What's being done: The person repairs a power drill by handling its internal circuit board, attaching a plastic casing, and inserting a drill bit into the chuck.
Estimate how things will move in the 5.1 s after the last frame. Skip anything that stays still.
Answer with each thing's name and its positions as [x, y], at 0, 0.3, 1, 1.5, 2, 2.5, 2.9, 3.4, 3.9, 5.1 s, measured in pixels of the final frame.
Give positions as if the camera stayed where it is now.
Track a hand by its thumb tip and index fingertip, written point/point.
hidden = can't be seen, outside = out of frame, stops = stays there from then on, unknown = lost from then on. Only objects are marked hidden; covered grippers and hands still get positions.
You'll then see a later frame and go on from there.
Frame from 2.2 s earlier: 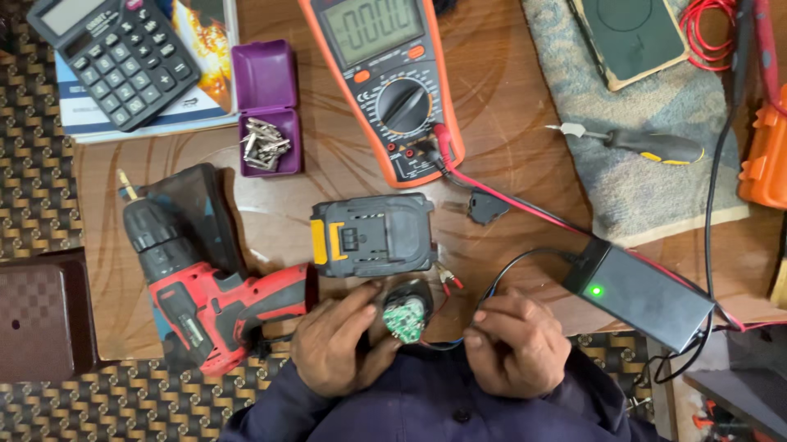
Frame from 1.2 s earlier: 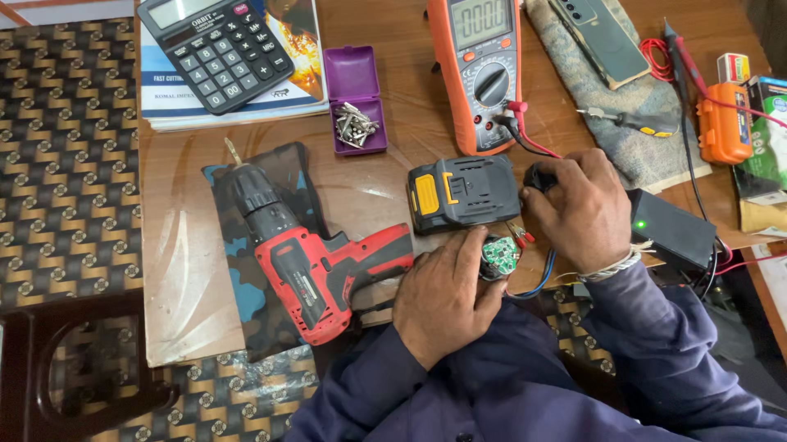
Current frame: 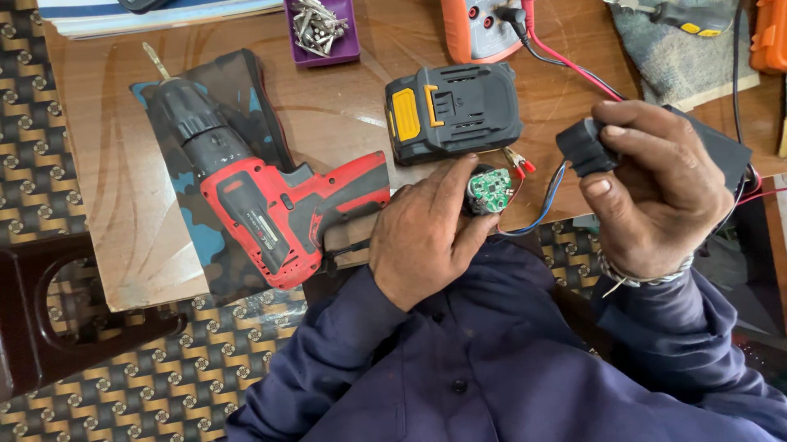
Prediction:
red and black cordless drill: [264, 211] [264, 211] [264, 211] [264, 211] [264, 211] [264, 211] [264, 211] [264, 211] [253, 211] [689, 102]
small battery pack with green circuit board: [488, 192] [485, 201] [478, 223] [472, 223] [469, 224] [457, 228] [450, 232] [362, 317] [292, 336] [439, 247]
black plastic battery casing cap: [587, 147] [582, 163] [510, 194] [501, 195] [496, 202] [474, 214] [465, 222] [371, 307] [273, 316] [416, 283]
left hand: [494, 216]/[469, 153] [495, 234]/[478, 169] [490, 253]/[481, 184] [485, 257]/[474, 196] [482, 254]/[471, 184] [477, 253]/[459, 177] [470, 254]/[455, 178] [383, 364]/[368, 269] [268, 355]/[298, 286] [387, 232]/[456, 223]
right hand: [583, 173]/[613, 129] [584, 196]/[607, 145] [505, 238]/[521, 177] [506, 237]/[523, 182] [509, 241]/[522, 187] [491, 250]/[501, 205] [483, 250]/[496, 213] [416, 253]/[406, 221] [325, 237]/[259, 171] [596, 203]/[565, 92]

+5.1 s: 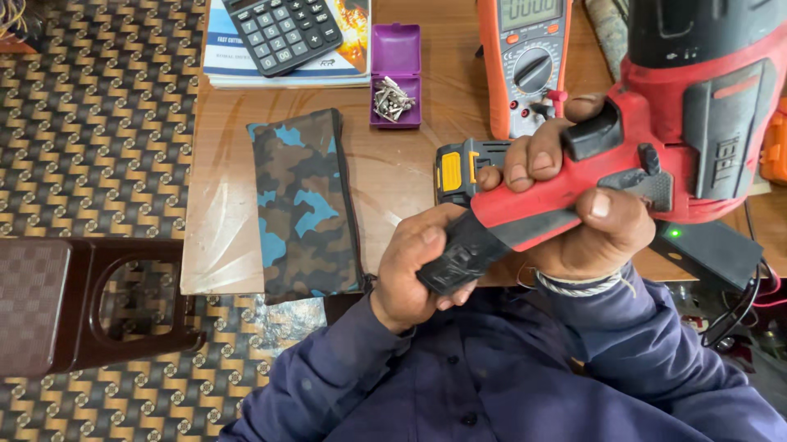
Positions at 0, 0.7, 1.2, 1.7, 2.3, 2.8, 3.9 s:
red and black cordless drill: [658, 135] [582, 148] [568, 146] [557, 148] [591, 151] [557, 161] [401, 329]
small battery pack with green circuit board: [467, 249] [451, 264] [457, 274] [466, 282] [469, 270] [463, 280] hidden
black plastic battery casing cap: [445, 270] [442, 277] [448, 286] [456, 293] [456, 274] [453, 287] hidden
left hand: [429, 224]/[483, 236] [403, 205]/[467, 210] [418, 227]/[459, 221] [427, 235]/[463, 218] [460, 267]/[465, 225] [499, 292]/[461, 231] [503, 344]/[476, 273]
right hand: [596, 206]/[577, 131] [519, 236]/[507, 169] [507, 235]/[486, 176] [511, 239]/[481, 166] [530, 230]/[516, 166] [551, 222]/[500, 166] [455, 350]/[408, 310]

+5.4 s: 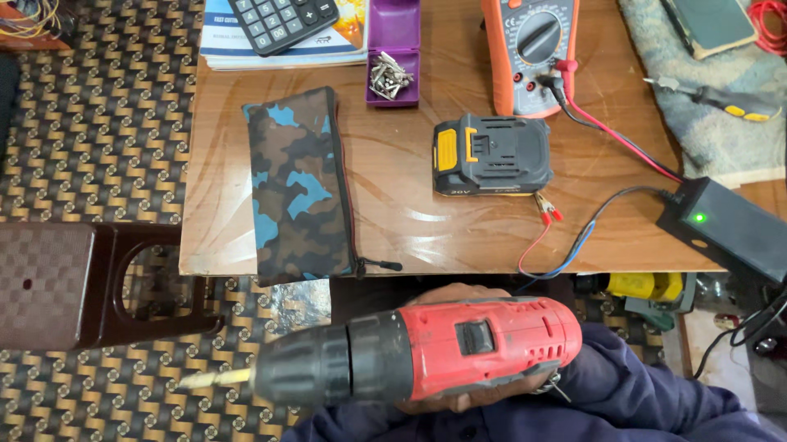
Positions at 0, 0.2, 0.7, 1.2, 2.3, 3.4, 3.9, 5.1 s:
red and black cordless drill: [449, 350] [478, 332] [627, 193] [679, 211] [602, 190] [512, 266] [463, 289] [404, 288]
small battery pack with green circuit board: hidden hidden [465, 290] [473, 284] [459, 298] [468, 351] [448, 389] [412, 380]
black plastic battery casing cap: hidden hidden [456, 297] [445, 296] [447, 293] [467, 359] [444, 398] [409, 389]
left hand: [522, 440]/[520, 331] [511, 414]/[503, 321] [518, 321]/[484, 260] [482, 324]/[466, 263] [459, 298]/[466, 249] [375, 298]/[391, 212] [345, 295]/[359, 246] [275, 372]/[256, 257]
right hand: [478, 418]/[446, 333] [488, 402]/[459, 308] [636, 261]/[562, 178] [734, 209]/[650, 121] [619, 269]/[541, 180] [498, 337]/[466, 275] [477, 349]/[441, 297] [445, 322]/[405, 270]

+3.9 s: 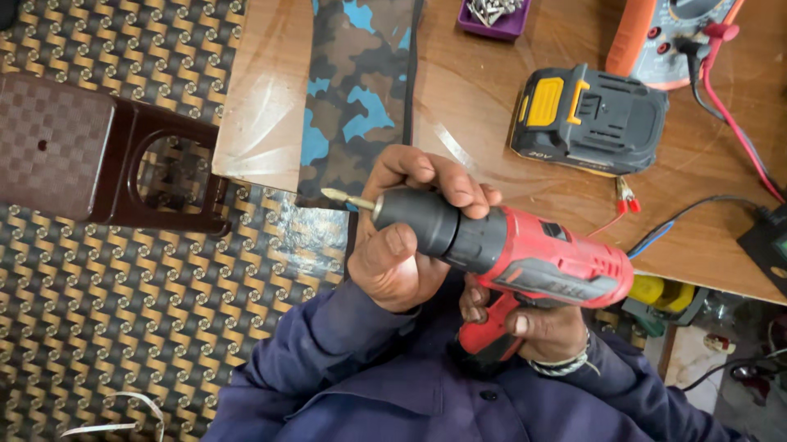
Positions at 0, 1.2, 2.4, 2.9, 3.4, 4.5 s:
red and black cordless drill: [526, 260] [470, 244] [468, 257] [467, 257] [471, 259] [476, 246]
small battery pack with green circuit board: [475, 359] [441, 342] [439, 339] [437, 345] [445, 334] [451, 358]
black plastic battery casing cap: [469, 366] [436, 349] [435, 345] [432, 352] [441, 339] [446, 367]
left hand: [407, 237]/[426, 187] [314, 303]/[312, 174] [363, 214]/[337, 210] [357, 216]/[335, 215] [360, 204]/[347, 202] [365, 208]/[364, 196]
right hand: [518, 325]/[484, 264] [496, 291]/[456, 227] [472, 317]/[447, 257] [468, 319]/[443, 257] [467, 315]/[448, 262] [498, 296]/[456, 242]

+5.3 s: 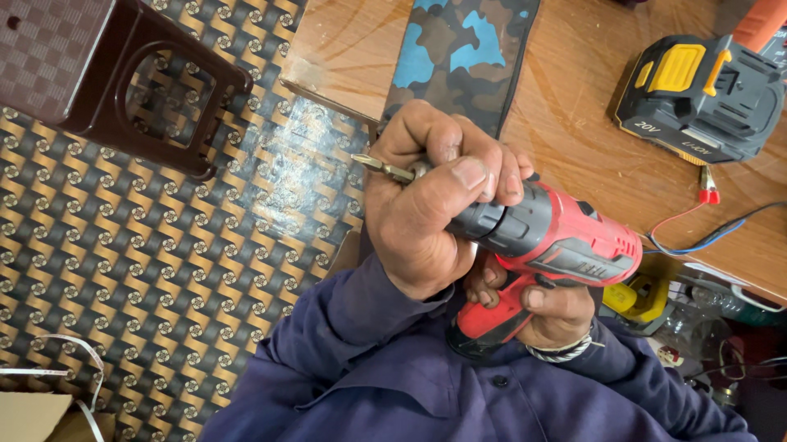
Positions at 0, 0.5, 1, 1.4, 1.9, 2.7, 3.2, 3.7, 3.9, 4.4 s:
red and black cordless drill: [553, 239] [573, 241] [560, 235] [563, 239] [557, 230] [574, 256] [561, 287] [566, 310] [557, 303] [533, 286]
small battery pack with green circuit board: [475, 341] [486, 323] [486, 332] [474, 329] [492, 328] hidden hidden hidden hidden hidden
black plastic battery casing cap: [469, 349] [481, 327] [479, 339] [466, 335] [485, 333] hidden hidden hidden hidden hidden
left hand: [468, 167]/[447, 176] [495, 158]/[494, 144] [498, 167]/[476, 160] [508, 178]/[484, 167] [502, 189]/[474, 164] [490, 168]/[464, 179] [510, 169]/[521, 167] [581, 345]/[598, 275] [562, 342]/[599, 286] [559, 277]/[561, 235]
right hand: [533, 298]/[500, 250] [547, 301]/[522, 217] [539, 295]/[508, 235] [553, 293]/[516, 225] [546, 280]/[522, 200] [538, 317]/[517, 250] [564, 340]/[508, 266] [606, 320]/[515, 294] [581, 366]/[505, 311] [510, 327]/[497, 278]

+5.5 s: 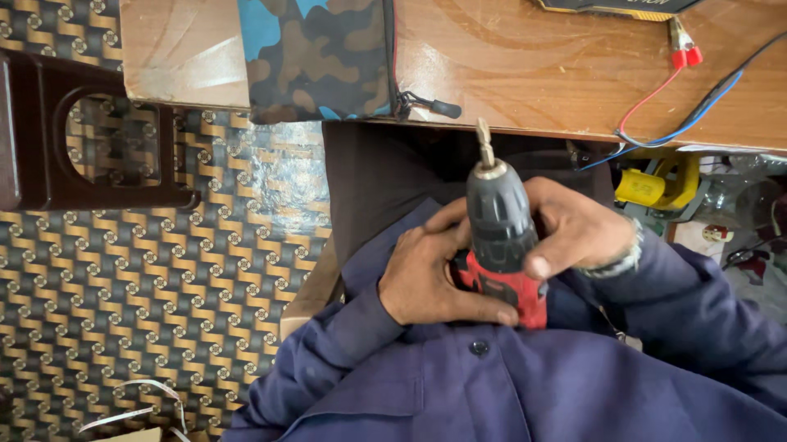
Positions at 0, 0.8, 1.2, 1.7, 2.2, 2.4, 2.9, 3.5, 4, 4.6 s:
red and black cordless drill: [504, 260] [466, 218] [456, 211] [469, 236] [446, 172] [413, 202] [428, 249] [446, 201] [453, 201] [462, 218]
left hand: [508, 318]/[501, 238] [497, 267]/[459, 229] [487, 262]/[448, 224] [489, 308]/[461, 224] [418, 237]/[382, 157] [248, 179]/[280, 144] [286, 141]/[289, 144] [278, 159]/[289, 162] [318, 162]/[308, 178] [322, 159]/[320, 178]
right hand: [504, 272]/[466, 221] [444, 252]/[463, 182] [428, 249]/[435, 183] [455, 239]/[410, 183] [462, 235]/[432, 177] [448, 266]/[420, 193] [431, 287]/[414, 225] [455, 285]/[424, 219] [461, 275]/[423, 217] [464, 276]/[436, 222]

